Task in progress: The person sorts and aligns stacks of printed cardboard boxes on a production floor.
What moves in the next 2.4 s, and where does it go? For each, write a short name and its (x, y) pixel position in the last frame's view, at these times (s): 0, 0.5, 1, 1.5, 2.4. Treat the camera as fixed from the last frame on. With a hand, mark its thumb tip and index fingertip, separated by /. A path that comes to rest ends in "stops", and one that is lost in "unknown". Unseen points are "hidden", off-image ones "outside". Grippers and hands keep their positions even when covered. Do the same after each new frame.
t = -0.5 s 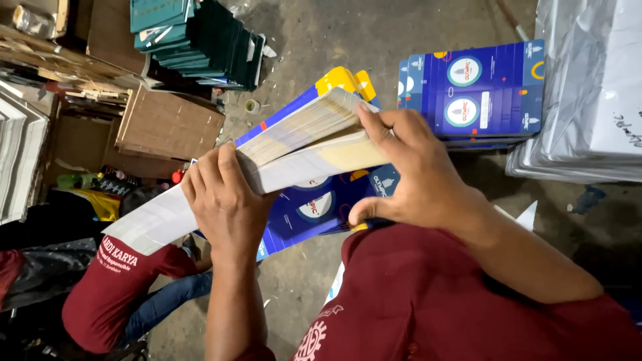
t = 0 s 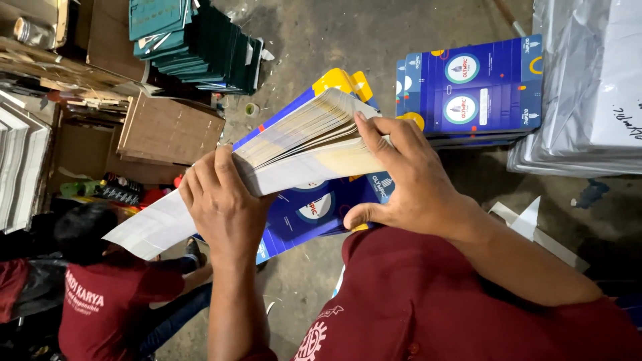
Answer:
right hand: (344, 230)/(359, 117) (356, 226)/(362, 126) (351, 233)/(360, 110) (351, 235)/(361, 116) (350, 232)/(358, 101)

